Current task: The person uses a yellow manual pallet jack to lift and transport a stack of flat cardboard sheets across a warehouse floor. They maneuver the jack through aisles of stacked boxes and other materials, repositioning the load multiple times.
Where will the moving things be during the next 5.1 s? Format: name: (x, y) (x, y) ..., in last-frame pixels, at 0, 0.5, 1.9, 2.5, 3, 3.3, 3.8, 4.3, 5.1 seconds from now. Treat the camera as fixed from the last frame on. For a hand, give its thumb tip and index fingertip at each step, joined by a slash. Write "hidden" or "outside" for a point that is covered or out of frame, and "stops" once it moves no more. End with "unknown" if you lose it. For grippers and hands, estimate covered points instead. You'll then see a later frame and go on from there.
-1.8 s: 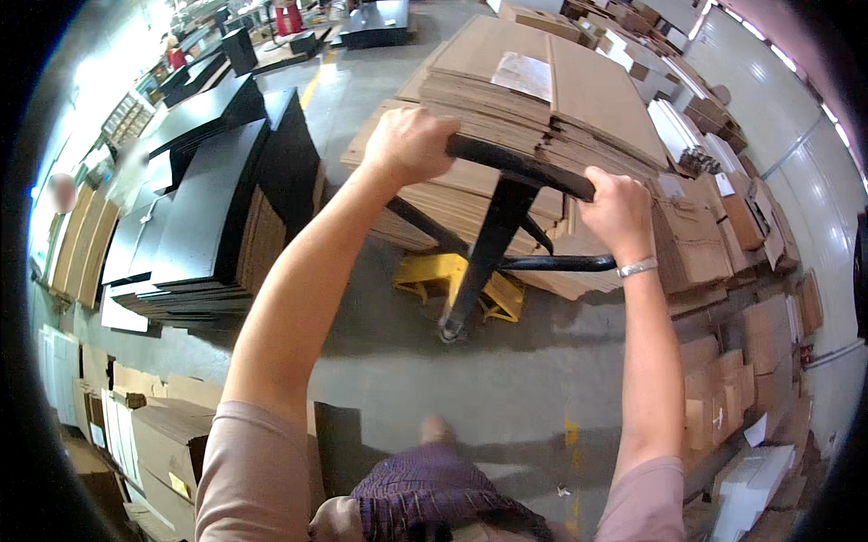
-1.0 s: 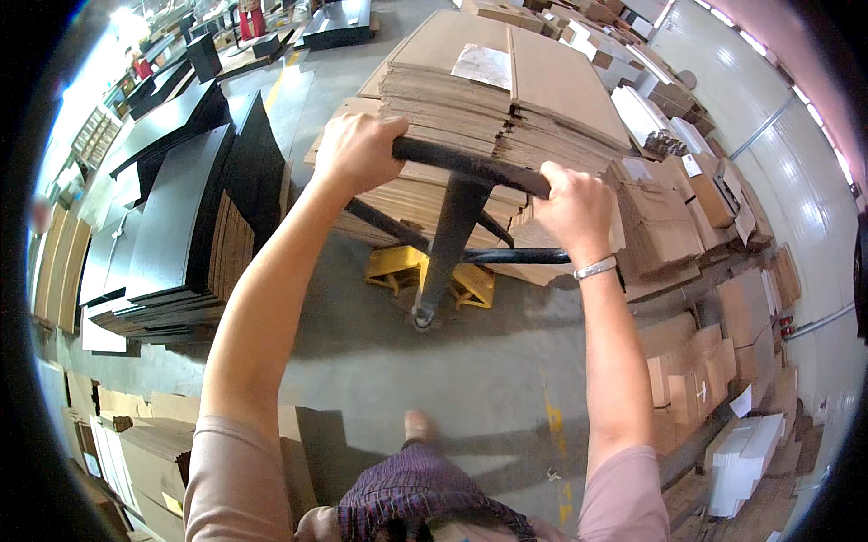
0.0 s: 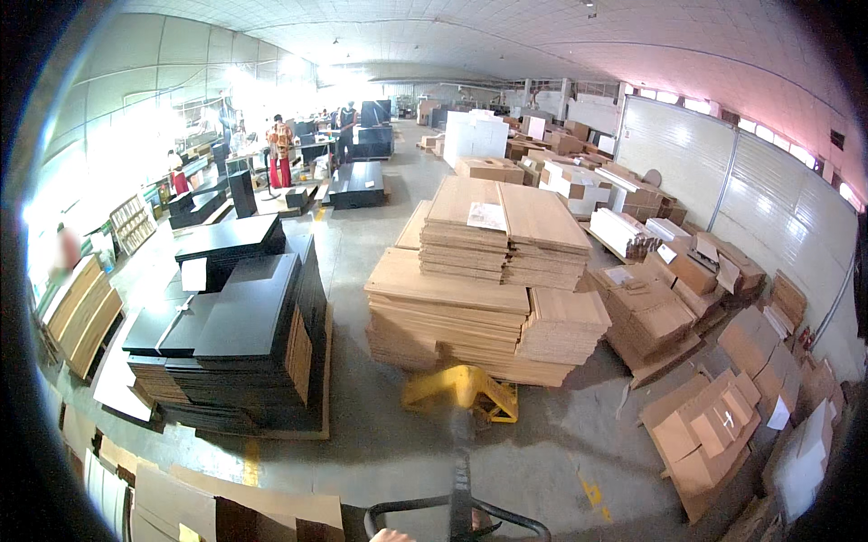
yellow manual pallet jack: (461, 393) (469, 398) (467, 400) (461, 405) (470, 404) (472, 401) (474, 404) (461, 404) (372, 459)
stack of flat cardboard sheets: (486, 282) (494, 284) (491, 287) (484, 300) (492, 304) (499, 299) (500, 301) (485, 305) (376, 409)
left hand: outside outside outside outside outside outside outside outside (437, 536)/(434, 532)

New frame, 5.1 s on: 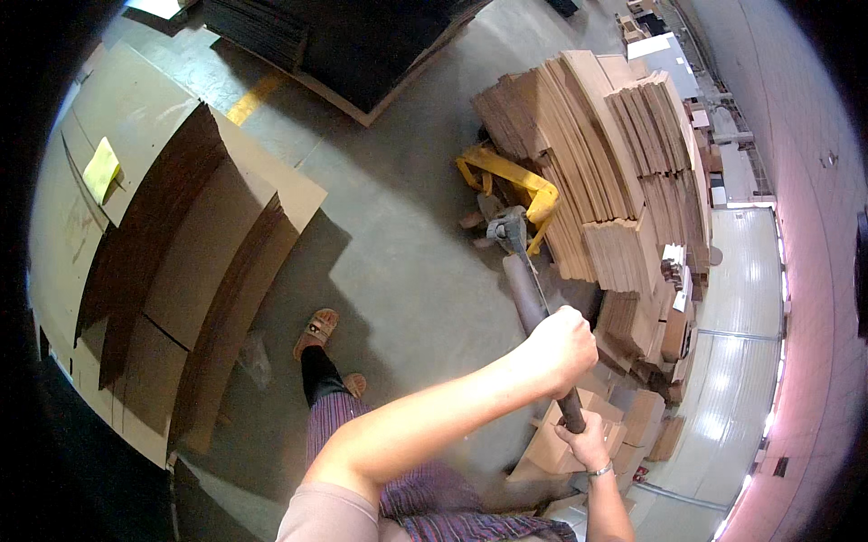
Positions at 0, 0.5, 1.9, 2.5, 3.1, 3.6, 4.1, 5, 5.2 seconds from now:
yellow manual pallet jack: (513, 206) (605, 238) (689, 299) (692, 249) (689, 239) (685, 235) (692, 222) (697, 199) (696, 193)
stack of flat cardboard sheets: (599, 173) (643, 178) (669, 199) (666, 186) (659, 182) (658, 182) (659, 176) stops
left hand: (550, 373)/(552, 365) (524, 371)/(530, 358) (702, 217)/(717, 212) (719, 189)/(723, 179) (719, 177)/(721, 170) (714, 163)/(717, 154) (713, 162)/(717, 154) (713, 165)/(718, 157) (715, 171)/(718, 163)
right hand: (555, 429)/(561, 426) (551, 424)/(559, 416) (709, 301)/(706, 297) (723, 259)/(722, 245) (725, 243)/(722, 232) (725, 233)/(720, 230) stops

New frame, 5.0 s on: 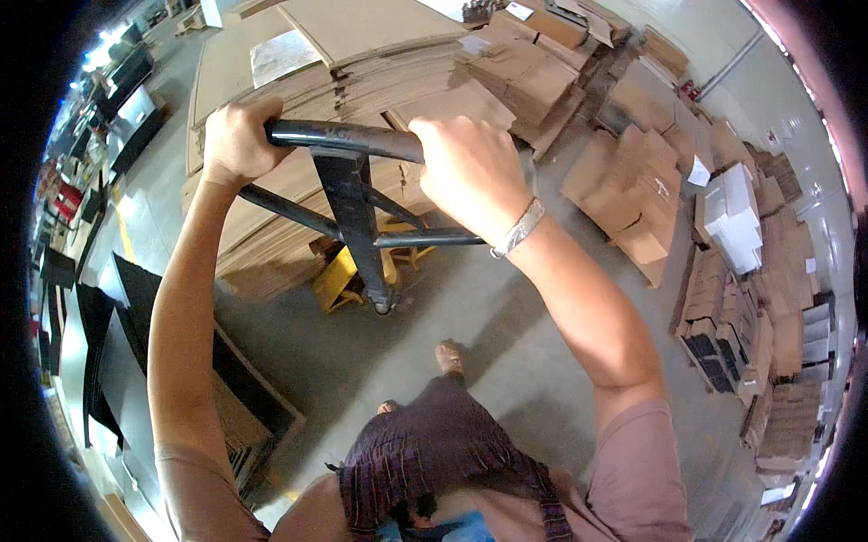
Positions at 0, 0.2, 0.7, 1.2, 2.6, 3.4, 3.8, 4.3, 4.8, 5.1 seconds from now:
yellow manual pallet jack: (366, 263) (354, 258) (335, 264) (345, 277) (567, 382) (583, 405) (551, 472) (538, 459) (534, 396) (529, 354)
stack of flat cardboard sheets: (332, 115) (317, 114) (291, 141) (297, 148) (568, 263) (335, 125) stops
left hand: (289, 134)/(267, 130) (303, 124)/(281, 119) (313, 119)/(299, 112) (309, 119)/(299, 106) (474, 419)/(465, 422) (468, 422)/(453, 428) (449, 439)/(439, 439) (465, 387)/(450, 391) (437, 282)/(414, 285) (418, 226)/(398, 227)
right hand: (432, 149)/(431, 150) (441, 149)/(433, 145) (461, 137)/(441, 121) (457, 132)/(436, 113) (606, 317)/(591, 315) (618, 320)/(593, 315) (629, 400)/(616, 392) (633, 381)/(618, 368) (603, 287)/(591, 281) (584, 230)/(572, 224)

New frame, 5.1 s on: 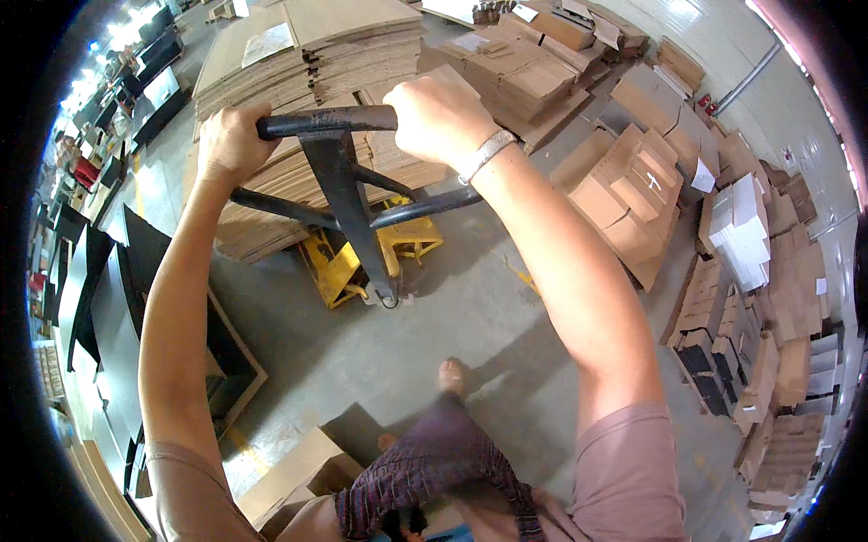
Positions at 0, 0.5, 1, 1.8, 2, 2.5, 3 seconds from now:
yellow manual pallet jack: (370, 253) (387, 202) (406, 193) (384, 175) (396, 180) (413, 182) (427, 189)
left hand: (276, 129)/(260, 128) (294, 94)/(280, 94) (295, 92)/(282, 90) (297, 83)/(284, 80) (299, 84)/(285, 80) (323, 94)/(305, 96) (350, 142)/(337, 135)
right hand: (405, 119)/(401, 120) (414, 74)/(405, 75) (413, 66)/(401, 67) (414, 52)/(408, 53) (414, 48)/(406, 49) (425, 46)/(417, 47) (468, 81)/(463, 79)

